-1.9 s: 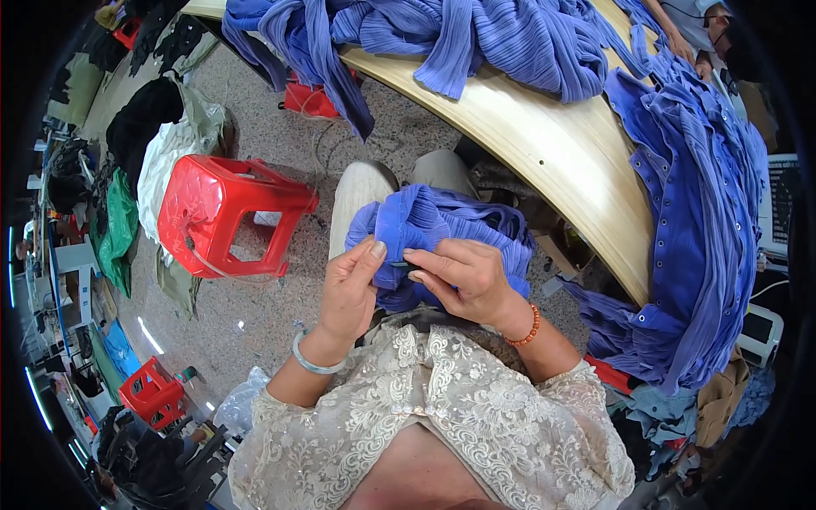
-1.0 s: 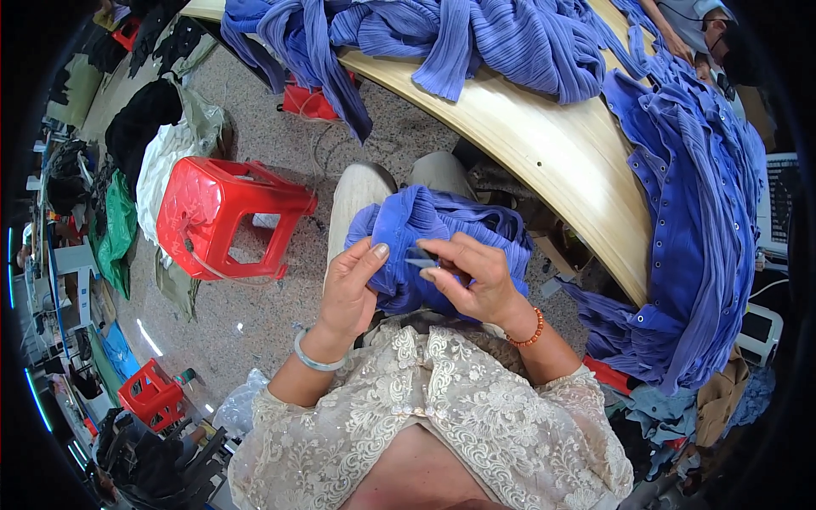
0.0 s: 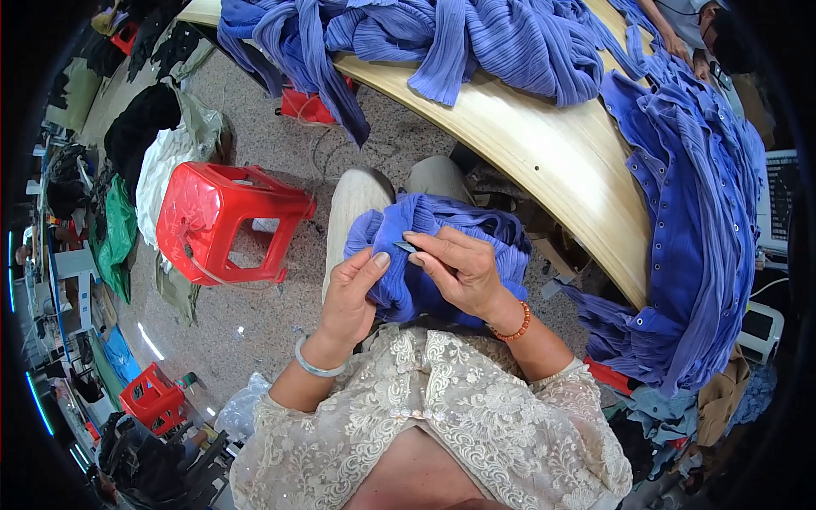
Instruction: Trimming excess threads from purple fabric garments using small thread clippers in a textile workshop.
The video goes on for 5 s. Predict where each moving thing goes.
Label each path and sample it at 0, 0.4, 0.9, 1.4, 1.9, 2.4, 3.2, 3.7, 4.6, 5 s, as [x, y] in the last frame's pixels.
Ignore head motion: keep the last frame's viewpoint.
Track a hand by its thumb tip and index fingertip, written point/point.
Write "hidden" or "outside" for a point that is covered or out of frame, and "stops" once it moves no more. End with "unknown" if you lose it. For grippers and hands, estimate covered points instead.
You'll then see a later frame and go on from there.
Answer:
purple ribbed garment: [435, 243] [443, 241] [447, 255] [431, 263] [414, 258] [423, 242] [424, 241] [425, 243] [441, 270] [453, 282]
small thread clippers: [411, 247] [422, 255] [427, 246] [448, 215] [441, 228] [409, 258] [412, 272] [411, 286] [435, 236] [465, 232]
right hand: [417, 258]/[414, 233] [397, 283]/[406, 219] [403, 257]/[401, 223] [423, 221]/[423, 225] [424, 235]/[421, 208] [420, 269]/[410, 242] [425, 280]/[417, 257] [425, 274]/[408, 261] [411, 254]/[408, 218] [435, 247]/[436, 238]

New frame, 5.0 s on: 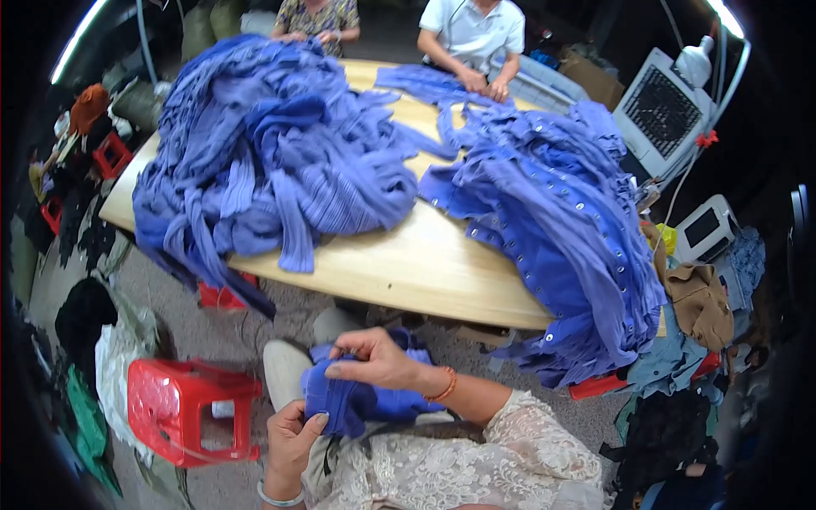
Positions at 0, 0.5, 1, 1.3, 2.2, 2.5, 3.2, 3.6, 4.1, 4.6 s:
purple ribbed garment: [357, 393] [344, 383] [335, 375] [333, 373] [335, 374] [338, 381] [368, 379] [361, 383] [385, 382] [388, 389]
small thread clippers: [347, 356] [356, 328] [345, 378] [336, 385] [338, 388] [351, 364] [339, 380] [356, 375] [644, 225] [627, 259]
left hand: [325, 419]/[324, 412] [329, 409]/[335, 396] [309, 392]/[323, 384] [310, 396]/[324, 388] [310, 396]/[326, 389] [309, 395]/[325, 387] [303, 389]/[313, 380] [307, 389]/[313, 372] [322, 382]/[329, 369] [329, 392]/[339, 377]
right hand: [330, 373]/[330, 368] [340, 343]/[341, 343] [355, 387]/[340, 365] [346, 391]/[333, 374] [350, 392]/[336, 377] [353, 374]/[341, 357] [349, 389]/[336, 369] [364, 387]/[354, 366] [640, 223]/[633, 217] [642, 249]/[629, 233]

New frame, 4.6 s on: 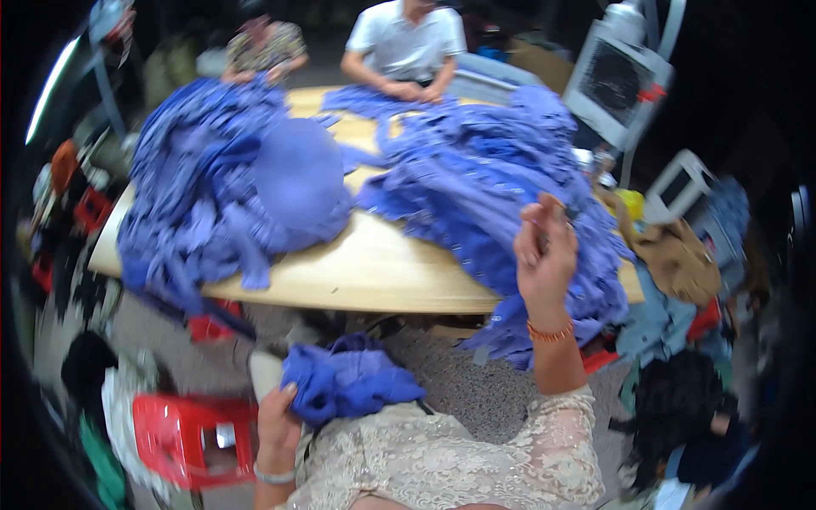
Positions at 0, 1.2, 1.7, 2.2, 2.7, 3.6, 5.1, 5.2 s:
purple ribbed garment: [347, 382] [296, 378] [306, 374] [322, 370] [302, 370] [306, 373] stops
small thread clippers: [546, 223] [317, 380] [345, 329] [308, 395] [319, 367] [330, 364] [314, 365] [318, 359]
left hand: [292, 388]/[302, 375] [294, 405]/[303, 391] [298, 399]/[307, 384] [288, 402]/[296, 392] [293, 390]/[306, 378] stops
right hand: [561, 210]/[542, 197] [305, 399]/[287, 375] [331, 340]/[334, 343] [314, 395]/[299, 387] [306, 385]/[295, 372] [332, 373]/[312, 355] [324, 372]/[309, 356] [326, 367]/[312, 351]

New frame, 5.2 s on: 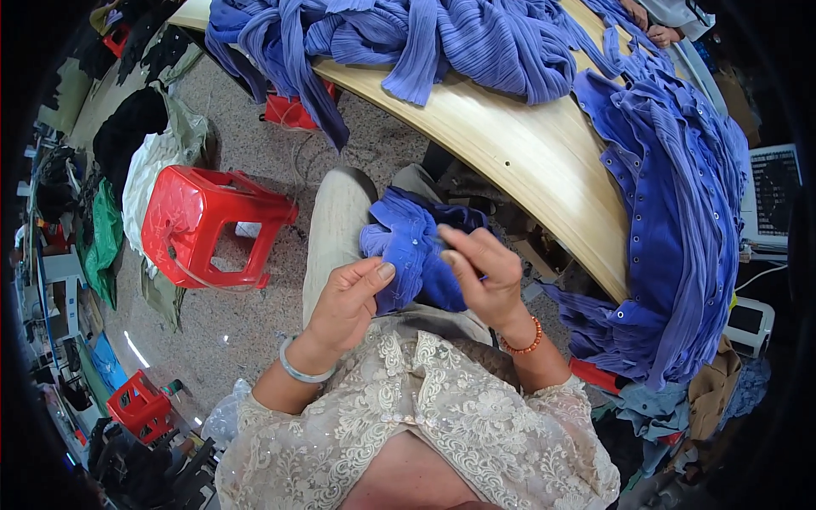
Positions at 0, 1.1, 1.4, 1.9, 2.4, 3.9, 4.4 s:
small thread clippers: [445, 242] [442, 245] [434, 254] [444, 279] [465, 260] [410, 252] [419, 235]
left hand: [387, 268]/[409, 259] [386, 294]/[403, 260] [389, 300]/[406, 265] [390, 299]/[410, 260] [376, 268]/[391, 254] unknown
right hand: [445, 257]/[444, 229] [434, 257]/[435, 227] [413, 261]/[408, 240] [439, 274]/[429, 265] [447, 276]/[447, 244] [421, 260]/[411, 236] [425, 247]/[419, 222]

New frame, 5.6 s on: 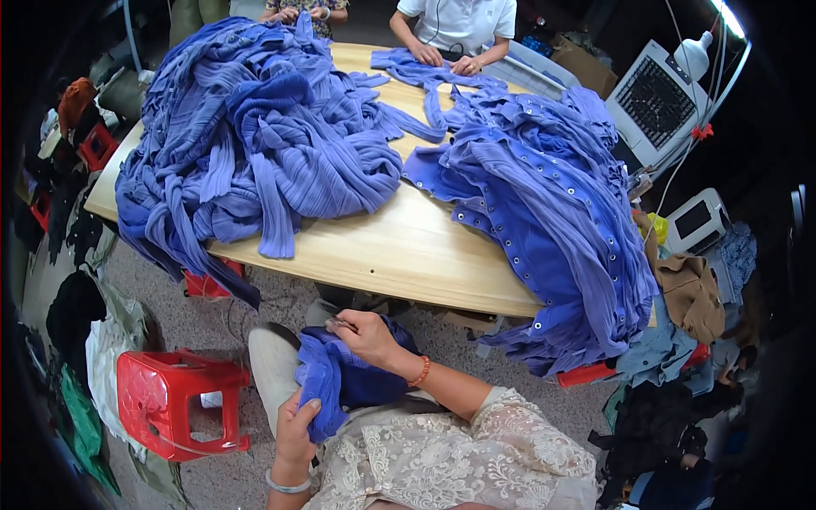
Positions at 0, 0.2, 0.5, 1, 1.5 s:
purple ribbed garment: [344, 372] [341, 378] [329, 373] [320, 381] [320, 381]
small thread clippers: [344, 325] [326, 375] [354, 320] [351, 356] [353, 351]
right hand: [331, 332]/[331, 329] [320, 372]/[312, 358] [339, 336]/[331, 320] [331, 362]/[326, 360] [330, 365]/[329, 351]

